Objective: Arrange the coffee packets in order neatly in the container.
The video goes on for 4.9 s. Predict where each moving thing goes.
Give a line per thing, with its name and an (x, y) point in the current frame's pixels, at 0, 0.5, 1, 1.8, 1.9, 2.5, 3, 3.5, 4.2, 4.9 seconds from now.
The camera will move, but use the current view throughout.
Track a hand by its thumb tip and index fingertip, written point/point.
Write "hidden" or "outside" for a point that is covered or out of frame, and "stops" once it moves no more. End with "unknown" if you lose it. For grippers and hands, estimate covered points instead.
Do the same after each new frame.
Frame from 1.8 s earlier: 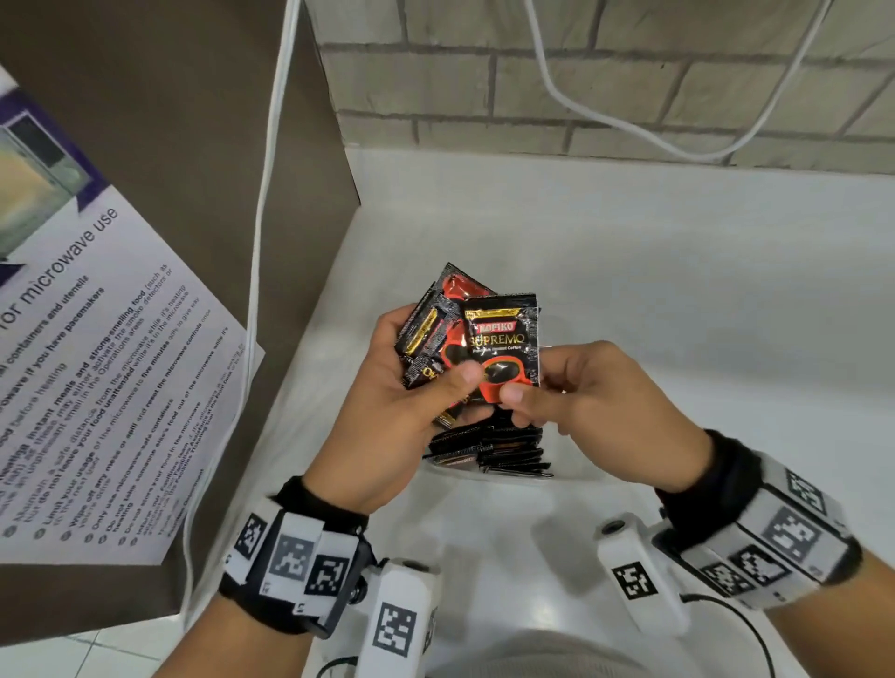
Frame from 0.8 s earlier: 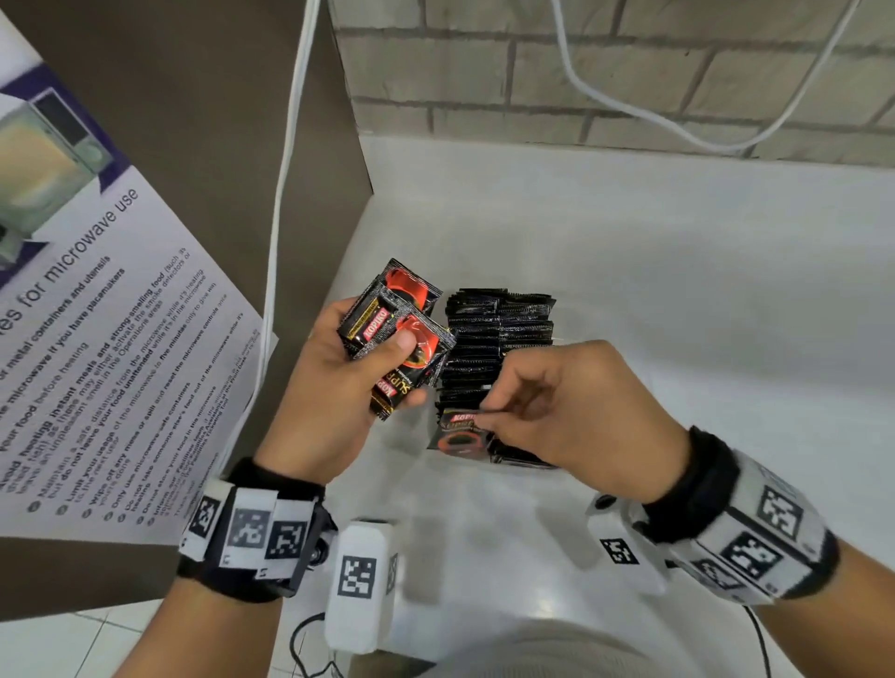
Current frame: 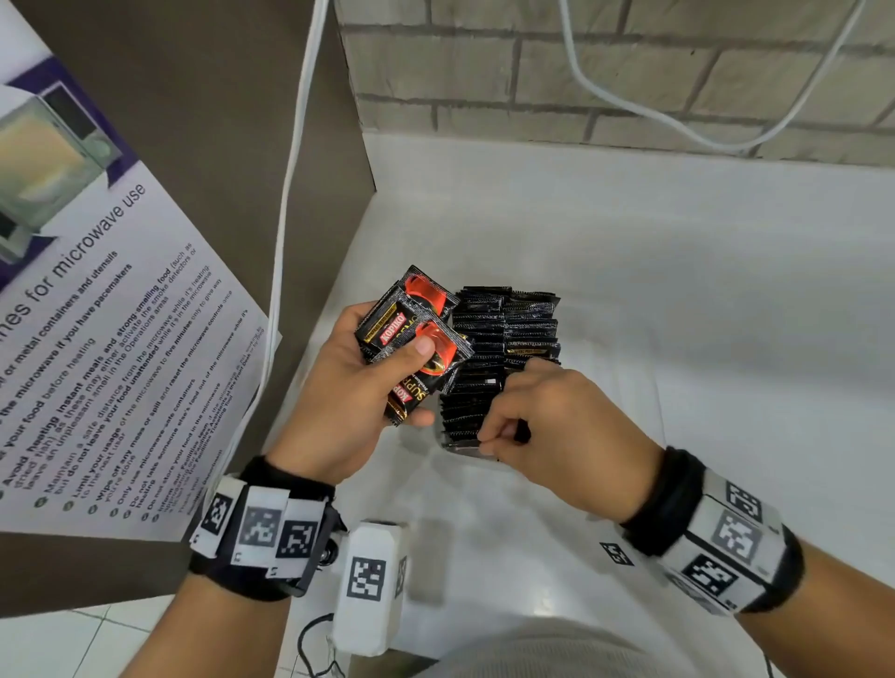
bunch of black and red coffee packets: (411, 338) (447, 333) (466, 356) (417, 343) (434, 371) (429, 356) (425, 354) (453, 338) (439, 361) (435, 360)
black and red coffee packet: (425, 369) (469, 384) (532, 395) (515, 408) (518, 416) (481, 440) (474, 446) hidden hidden hidden
black and red coffee packet: hidden hidden hidden (417, 357) (428, 385) (427, 367) (424, 365) (496, 409) (494, 422) (475, 446)
black and red coffee packet: hidden hidden hidden hidden hidden hidden hidden (458, 321) (444, 345) (438, 341)
left hand: (429, 340)/(408, 310) (452, 332)/(452, 321) (484, 361)/(472, 331) (427, 361)/(412, 320) (446, 391)/(433, 344) (442, 376)/(425, 333) (440, 370)/(420, 326) (484, 370)/(461, 336) (444, 360)/(438, 348) (439, 352)/(432, 342)
right hand: (484, 451)/(487, 449) (503, 378)/(510, 354) (494, 372)/(501, 305) (545, 369)/(554, 358) (538, 376)/(543, 367) (511, 435)/(501, 430) (480, 452)/(485, 442) (494, 386)/(498, 338) (515, 402)/(532, 395) (472, 468)/(472, 454)

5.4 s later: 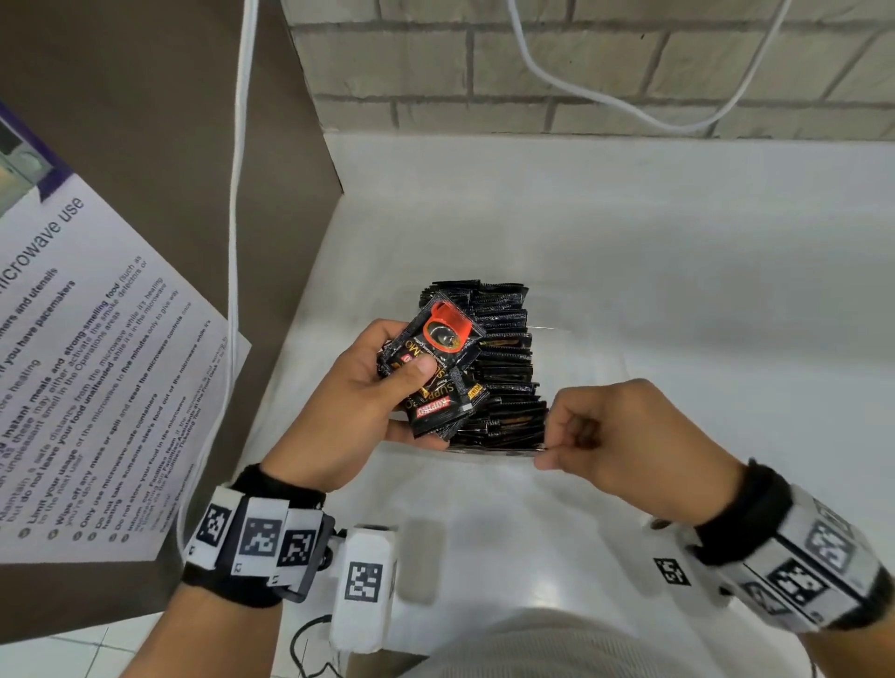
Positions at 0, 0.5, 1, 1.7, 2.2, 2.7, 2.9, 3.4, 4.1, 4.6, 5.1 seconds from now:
bunch of black and red coffee packets: (434, 366) (415, 363) (412, 355) (454, 384) (445, 372) (445, 358) (423, 337) (465, 388) (451, 363) (453, 349) (455, 366)
black and red coffee packet: (434, 350) (415, 343) (410, 336) (472, 353) (499, 370) (495, 369) (475, 329) (562, 363) (502, 444) hidden hidden
black and red coffee packet: hidden hidden hidden hidden hidden hidden hidden (457, 378) (434, 352) (481, 348) (475, 373)
left hand: (432, 362)/(431, 349) (412, 356)/(413, 347) (414, 347)/(410, 338) (464, 377)/(454, 341) (445, 366)/(452, 334) (454, 355)/(442, 322) (434, 335)/(414, 307) (478, 388)/(472, 354) (446, 362)/(445, 330) (476, 366)/(450, 328) (445, 354)/(459, 345)
right hand: (538, 466)/(561, 458) (522, 455)/(564, 461) (500, 462)/(545, 435) (505, 353)/(515, 336) (521, 330)/(514, 332) (471, 342)/(487, 306) (498, 341)/(506, 310) (597, 340)/(584, 328) (537, 443)/(524, 443) (484, 398)/(504, 339) (519, 337)/(505, 320)

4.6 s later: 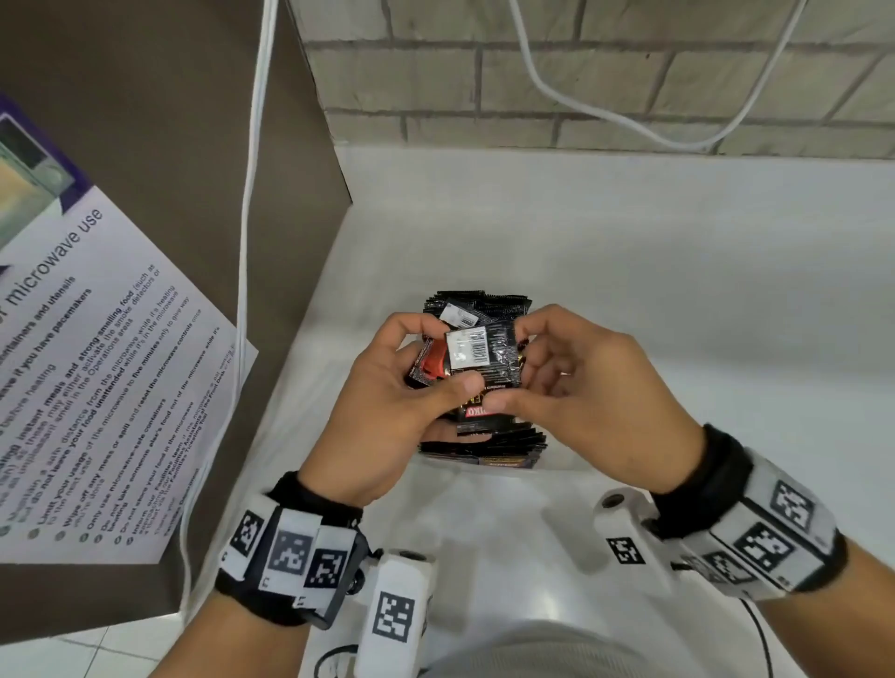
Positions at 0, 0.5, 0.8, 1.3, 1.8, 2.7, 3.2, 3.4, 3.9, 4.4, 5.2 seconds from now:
bunch of black and red coffee packets: (456, 361) (458, 377) (447, 372) (465, 396) (483, 380) (435, 350) (469, 400) (478, 389) (468, 383) hidden hidden
black and red coffee packet: (484, 361) (477, 385) (479, 377) (554, 388) (519, 451) hidden hidden hidden hidden hidden hidden
black and red coffee packet: hidden hidden hidden (462, 404) (483, 387) (474, 356) (547, 419) (543, 437) (510, 456) hidden hidden
black and red coffee packet: hidden hidden hidden hidden hidden hidden hidden hidden hidden (501, 426) (491, 406)
left hand: (478, 378)/(454, 340) (449, 365)/(462, 357) (466, 397)/(459, 349) (459, 409)/(452, 378) (477, 391)/(474, 364) (463, 392)/(426, 342) (473, 423)/(459, 384) (483, 410)/(471, 376) (454, 397)/(455, 367) (473, 423)/(482, 410) (490, 437)/(467, 403)
right hand: (486, 410)/(506, 352) (522, 351)/(508, 334) (532, 363)/(500, 354) (565, 345)/(559, 358) (539, 443)/(533, 438) (507, 370)/(531, 330) (582, 396)/(567, 391) (562, 425)/(560, 411) (534, 462)/(530, 454) (536, 345)/(508, 352) (516, 399)/(516, 392)

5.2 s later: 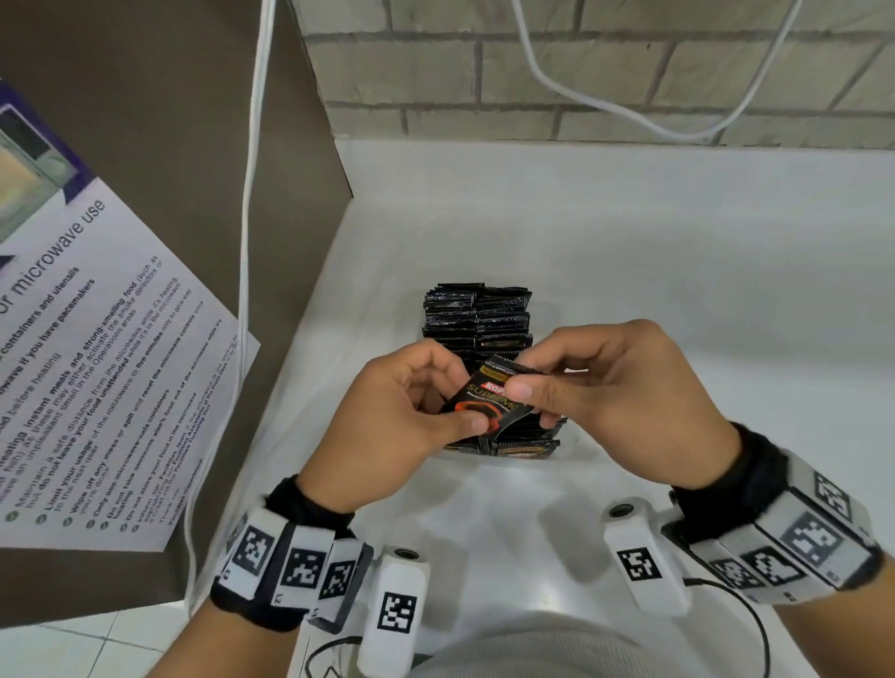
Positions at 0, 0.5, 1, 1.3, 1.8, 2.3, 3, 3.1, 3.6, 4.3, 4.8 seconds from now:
black and red coffee packet: (491, 396) (464, 428) (452, 442) hidden hidden hidden hidden hidden hidden hidden hidden
left hand: (490, 426)/(466, 393) (432, 427)/(423, 422) (432, 425)/(424, 410) (447, 457)/(460, 355) (490, 457)/(455, 332) (492, 455)/(457, 332) (498, 459)/(450, 294) (500, 419)/(457, 279) (518, 394)/(482, 297) (512, 358)/(464, 273) (498, 391)/(464, 284)
right hand: (515, 388)/(515, 381) (493, 417)/(505, 407) (453, 461)/(450, 438) (540, 467)/(571, 381) (531, 458)/(553, 466) (506, 456)/(533, 434) (552, 453)/(547, 377) (570, 409)/(563, 365) (522, 389)/(529, 369) (538, 355)/(540, 333) (566, 430)/(552, 386)

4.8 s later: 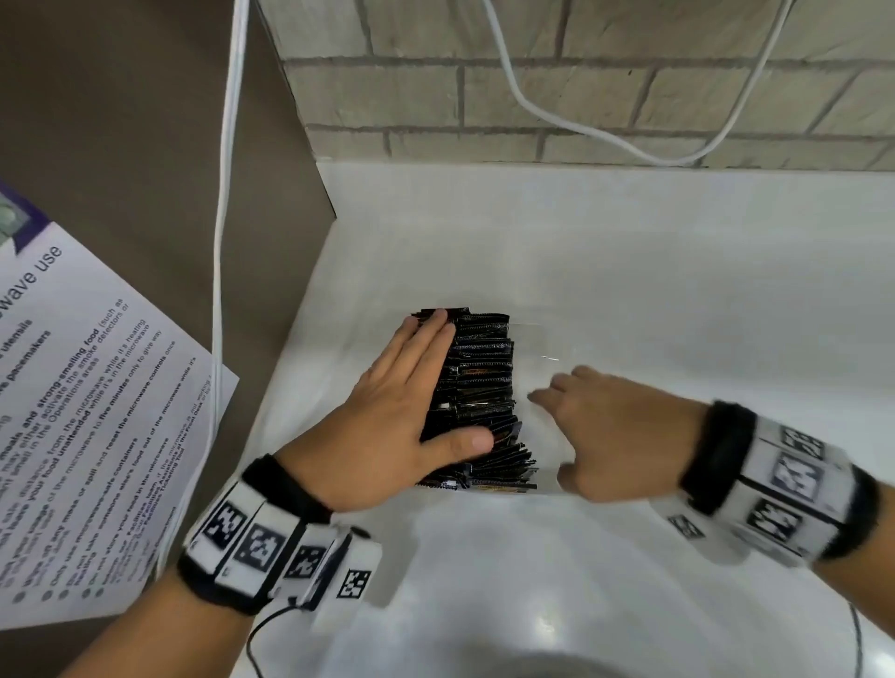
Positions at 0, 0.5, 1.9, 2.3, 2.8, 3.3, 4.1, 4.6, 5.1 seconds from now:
left hand: (487, 433)/(450, 317) (475, 489)/(440, 373) (435, 455)/(441, 459) (401, 455)/(420, 464) (449, 447)/(457, 441) (411, 432)/(437, 439) (422, 436)/(457, 445) (472, 510)/(449, 355) (478, 501)/(434, 355)
right hand: (559, 467)/(543, 417) (529, 519)/(515, 437) (509, 438)/(499, 435) (516, 438)/(498, 438) (509, 440)/(492, 430) (512, 439)/(500, 441) (525, 442)/(504, 439) (531, 507)/(541, 424) (507, 512)/(553, 504)

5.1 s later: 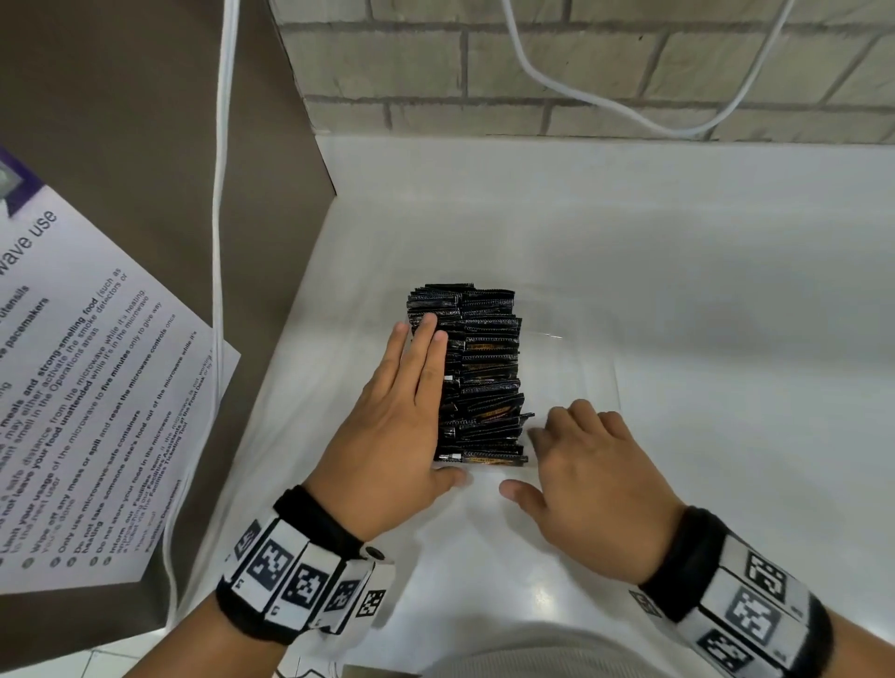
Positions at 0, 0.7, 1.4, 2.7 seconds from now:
left hand: (481, 475)/(437, 329) (489, 467)/(437, 322) (484, 379)/(438, 266) (417, 455)/(421, 358)
right hand: (509, 485)/(556, 478) (472, 470)/(513, 410) (546, 381)/(537, 336) (616, 416)/(605, 374)

